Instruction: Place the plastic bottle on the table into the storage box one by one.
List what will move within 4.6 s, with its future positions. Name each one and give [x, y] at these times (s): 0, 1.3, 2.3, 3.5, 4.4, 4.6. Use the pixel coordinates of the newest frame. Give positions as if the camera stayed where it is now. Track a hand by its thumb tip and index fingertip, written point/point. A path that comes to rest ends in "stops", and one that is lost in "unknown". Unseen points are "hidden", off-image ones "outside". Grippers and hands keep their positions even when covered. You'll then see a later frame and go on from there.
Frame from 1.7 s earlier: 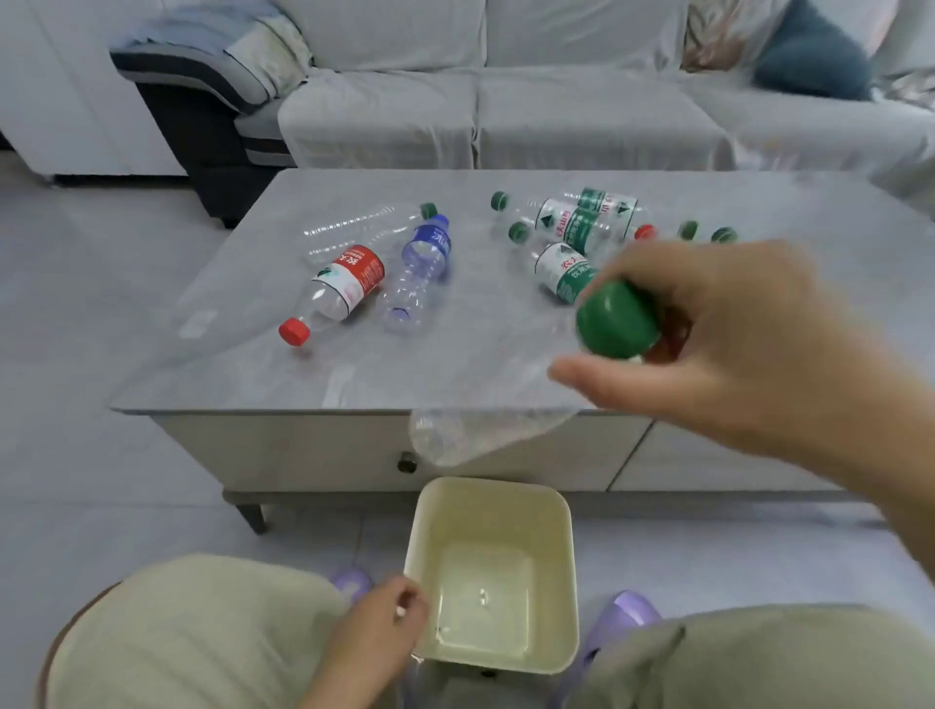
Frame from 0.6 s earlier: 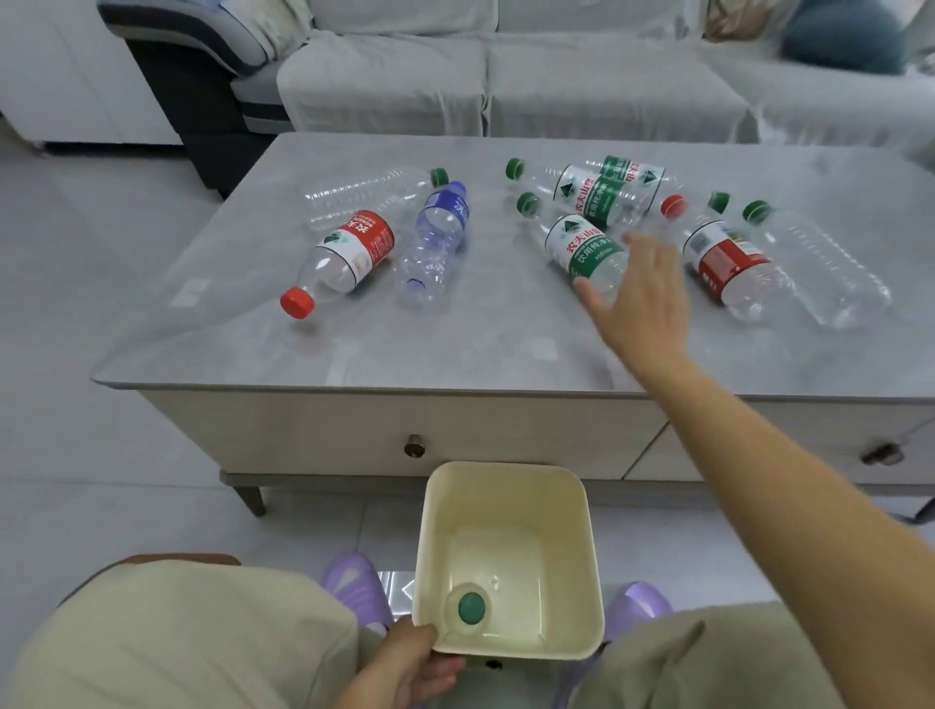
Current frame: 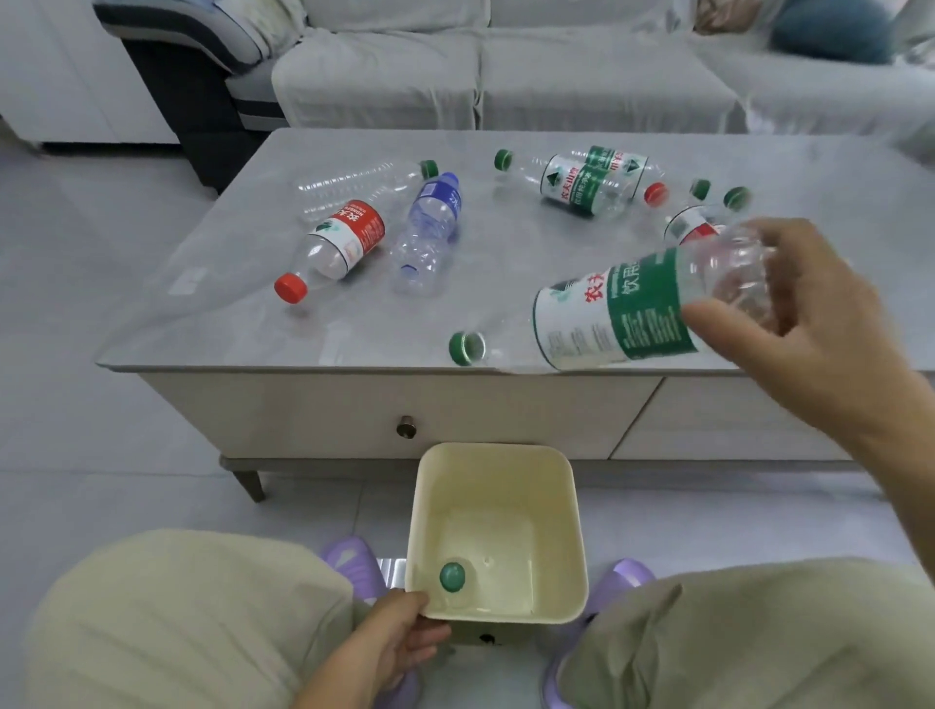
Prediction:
green-label bottle: [621, 310] [450, 499] stops
red-label bottle: [692, 224] [692, 224] [512, 537] [526, 589] stops
red-label bottle: [335, 247] [335, 247] [335, 247] [292, 231] [506, 522] [487, 544]
left hand: [426, 601]/[433, 603] [427, 608]/[439, 603] [434, 593]/[428, 571] [290, 278]/[279, 299] [437, 536]/[416, 480] [400, 524]/[374, 477]
right hand: [688, 306]/[715, 243] [704, 275]/[761, 230] [505, 534]/[508, 475] [572, 518]/[580, 463] [496, 524]/[508, 471] [483, 559]/[490, 505]

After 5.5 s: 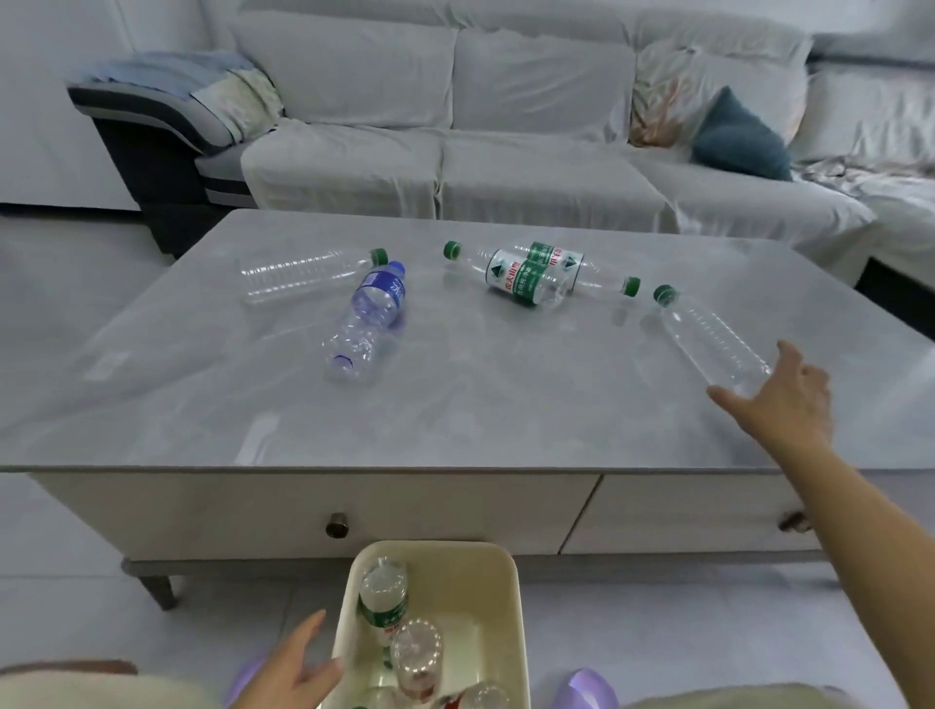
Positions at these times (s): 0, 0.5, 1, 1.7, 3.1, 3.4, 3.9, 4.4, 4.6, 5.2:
clear unlabeled bottle with green cap: [716, 345] [701, 373] [451, 549] [428, 591] stops
blue-label bottle: [367, 319] [367, 319] [367, 319] [367, 319] [456, 558] [497, 576] [471, 608] [472, 597] stops
left hand: [348, 651]/[321, 597] [396, 608]/[376, 560] [381, 526]/[375, 509] [426, 570]/[427, 533] [485, 595]/[467, 521] [463, 620]/[426, 526] [362, 625]/[328, 567] [385, 452]/[381, 421] [376, 382]/[370, 357] [381, 344]/[371, 320]
right hand: [714, 390]/[781, 349] [783, 419]/[773, 407] [526, 554]/[529, 522] [539, 458]/[533, 451] [482, 503]/[484, 418] [486, 513]/[516, 507] [475, 578]/[485, 567] [475, 414]/[490, 436] [521, 329]/[539, 299] [532, 316]/[563, 286]

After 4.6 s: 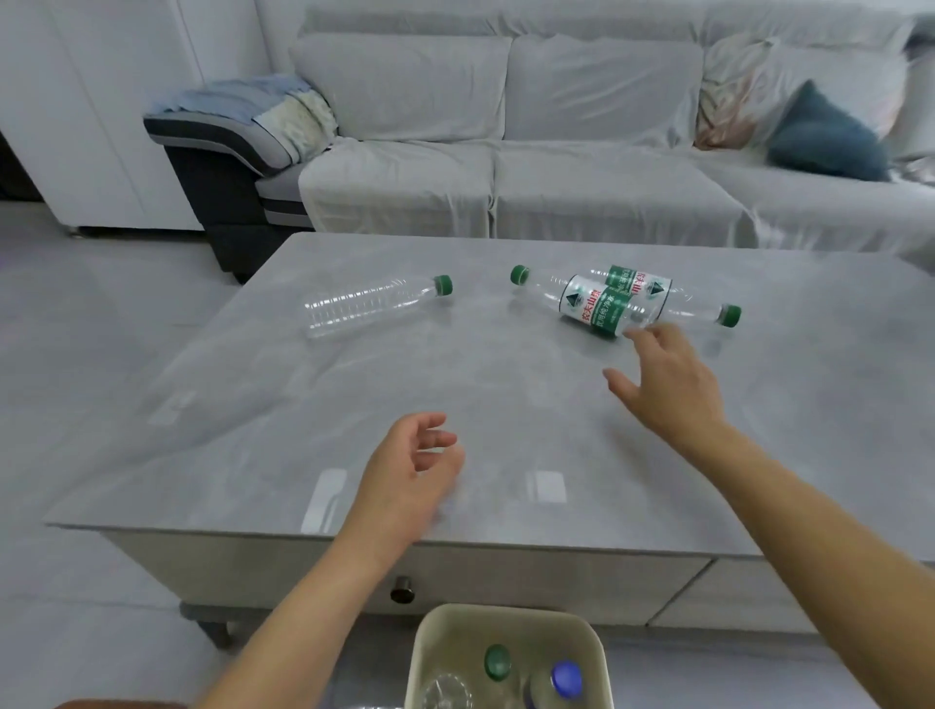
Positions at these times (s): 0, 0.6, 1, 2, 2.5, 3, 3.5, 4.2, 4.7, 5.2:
green-label bottle: [589, 301] [592, 310] [569, 479] outside hidden hidden hidden outside stops
green-label bottle: [656, 295] [656, 295] [656, 295] [656, 295] [656, 295] [656, 295] [644, 317] [556, 518] [507, 689] [465, 649]
left hand: [458, 442]/[451, 412] [462, 395]/[450, 367] [456, 377]/[423, 347] outside [587, 514]/[576, 537] [487, 408]/[485, 418] [498, 432]/[500, 440] [517, 499]/[468, 418] [535, 707]/[502, 576] [482, 645]/[455, 556]
right hand: [612, 370]/[631, 335] [614, 349]/[650, 315] [636, 558]/[638, 459] outside/[566, 702] [661, 391]/[667, 405] [662, 319]/[695, 269] [649, 338]/[663, 307] [583, 605]/[592, 494] outside/[536, 620] outside/[561, 663]

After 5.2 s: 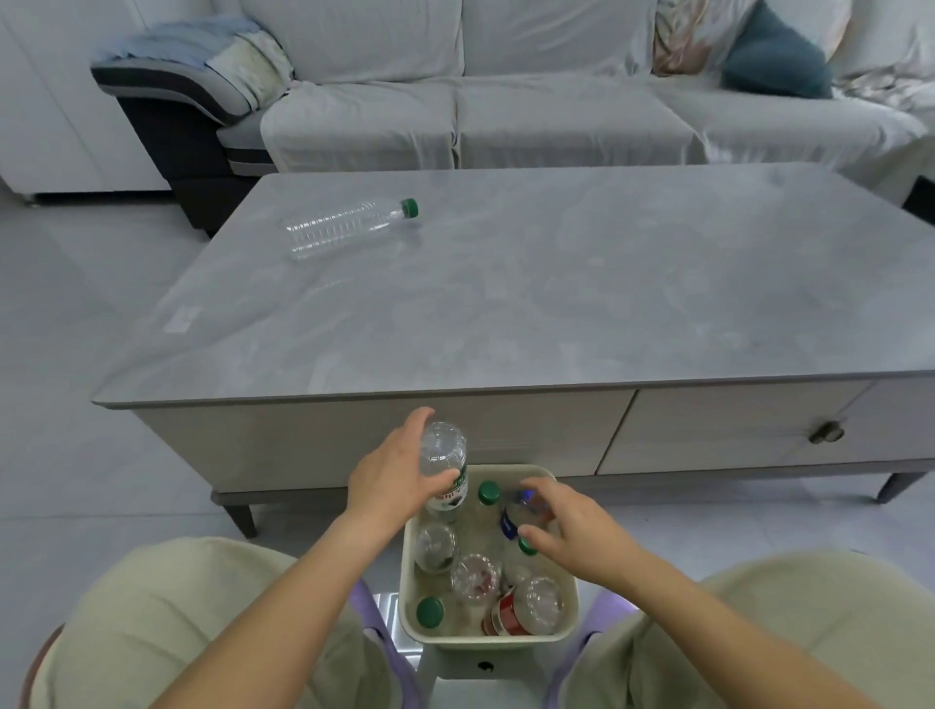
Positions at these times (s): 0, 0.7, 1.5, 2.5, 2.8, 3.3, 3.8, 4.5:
green-label bottle: [443, 465] [439, 508] [440, 498] hidden hidden [441, 502] stops
clear unlabeled bottle with green cap: [348, 227] [348, 227] [348, 227] [353, 240] [339, 235] [492, 531] [483, 571] [475, 611]
left hand: [456, 464]/[432, 408] [431, 547]/[447, 492] [434, 510]/[429, 498] [276, 270]/[274, 249] [296, 292]/[299, 269] [405, 419]/[410, 399] [459, 582]/[468, 547] [454, 649]/[454, 639]
right hand: [517, 523]/[518, 477] [528, 529]/[527, 488] [455, 512]/[466, 508] [339, 263]/[327, 221] [317, 265]/[314, 184] [476, 562]/[510, 464] [485, 614]/[487, 540] [498, 626]/[480, 591]

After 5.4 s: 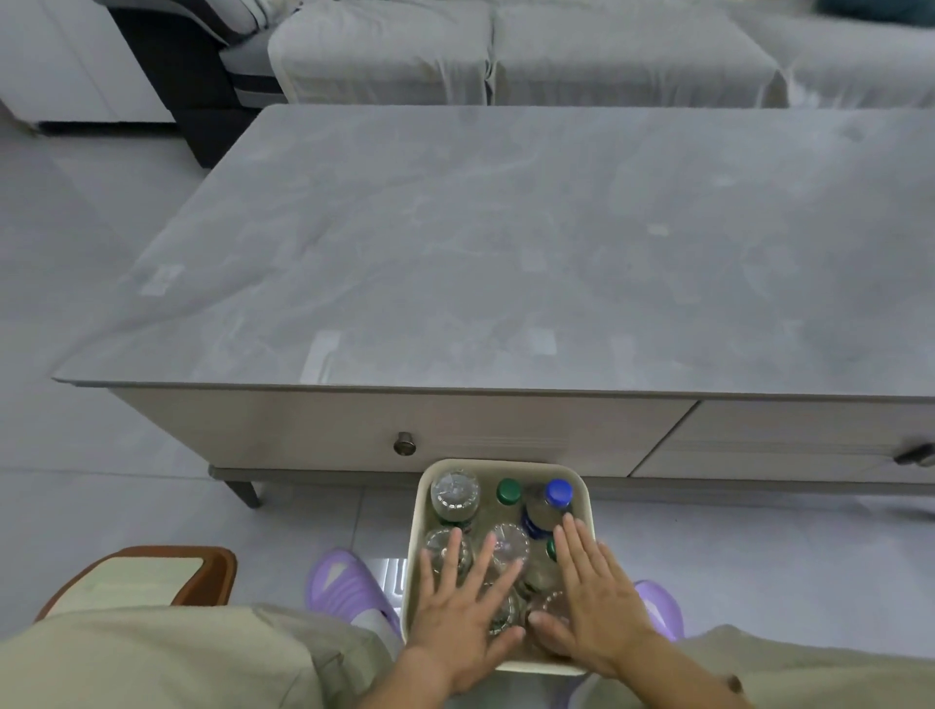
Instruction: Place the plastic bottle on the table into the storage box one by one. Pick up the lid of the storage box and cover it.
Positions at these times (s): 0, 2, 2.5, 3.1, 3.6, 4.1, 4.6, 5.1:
cream storage box: [500, 566] hidden hidden [209, 628] outside stops
cream swing lid with brown rim: [139, 582] hidden hidden outside [116, 663] [96, 659] [150, 708] [90, 693]

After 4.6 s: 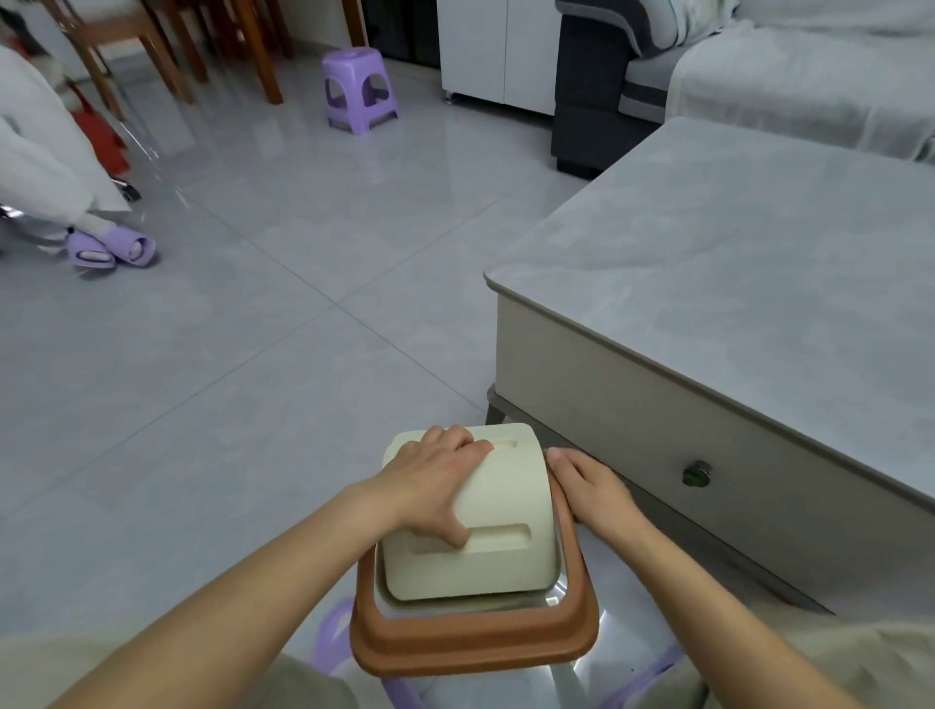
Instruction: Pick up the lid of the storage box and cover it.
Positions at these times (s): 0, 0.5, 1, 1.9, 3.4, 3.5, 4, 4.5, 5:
cream storage box: [470, 605] [470, 605] [470, 605] [470, 605] hidden hidden [457, 532] [453, 584] [422, 456]
cream swing lid with brown rim: [472, 538] [466, 502] [465, 505] [463, 498] [465, 507] [464, 507] [463, 504] [454, 518] [408, 422]
left hand: [469, 533]/[493, 442] [464, 502]/[491, 411] [463, 511]/[480, 430] [408, 460]/[414, 471] [379, 448]/[404, 467] [379, 452]/[403, 469] [388, 440]/[408, 455] [412, 593]/[374, 555] [398, 488]/[389, 494]
right hand: [550, 448]/[536, 462] [524, 520]/[541, 411] [497, 523]/[535, 428] [509, 501]/[540, 442] [537, 453]/[529, 446] [536, 455]/[530, 447] [533, 448]/[526, 444] [513, 529]/[525, 493] [456, 446]/[485, 397]

